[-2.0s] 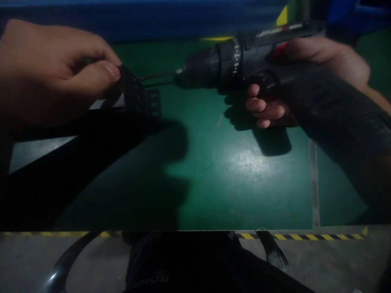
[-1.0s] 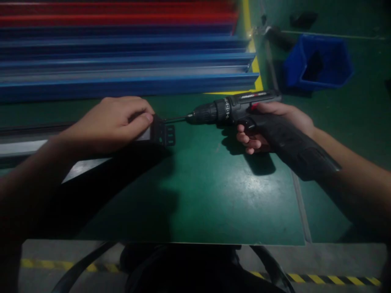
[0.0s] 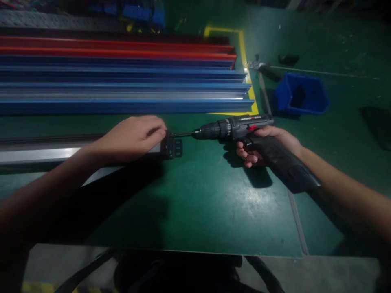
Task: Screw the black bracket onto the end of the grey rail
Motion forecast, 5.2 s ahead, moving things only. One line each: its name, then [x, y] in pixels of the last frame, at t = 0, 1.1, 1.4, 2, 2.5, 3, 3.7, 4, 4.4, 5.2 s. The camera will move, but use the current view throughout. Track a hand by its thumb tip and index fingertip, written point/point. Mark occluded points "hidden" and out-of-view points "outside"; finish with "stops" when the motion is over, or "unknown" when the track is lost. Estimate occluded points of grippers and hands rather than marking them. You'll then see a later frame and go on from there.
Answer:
black cordless drill: [248, 131] [248, 129] [249, 129] [251, 130] [252, 129] [253, 130] [251, 130] [250, 129] [250, 128] [260, 136]
right hand: [257, 131]/[240, 145] [256, 134]/[239, 146] [258, 137]/[239, 148] [257, 142]/[243, 149] [257, 144]/[244, 151] [256, 145]/[244, 151] [258, 140]/[242, 149] [259, 138]/[242, 149] [259, 140]/[242, 148] [276, 156]/[249, 160]

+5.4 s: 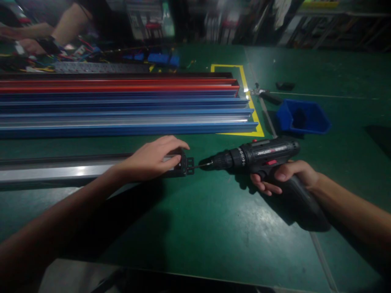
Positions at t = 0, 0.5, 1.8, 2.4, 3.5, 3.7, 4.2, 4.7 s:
right hand: [284, 178]/[257, 181] [289, 184]/[261, 186] [286, 178]/[260, 180] [284, 177]/[260, 181] [282, 177]/[259, 181] [281, 179]/[261, 183] stops

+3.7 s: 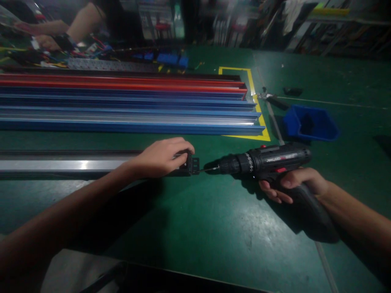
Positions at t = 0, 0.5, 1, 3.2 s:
black cordless drill: [277, 164] [276, 163] [273, 166] [315, 196]
left hand: [188, 156]/[193, 155] [188, 155]/[193, 155] [185, 152]/[195, 146] outside
right hand: [288, 185]/[267, 187] [285, 184]/[266, 188] [286, 186]/[266, 190] [339, 223]/[323, 195]

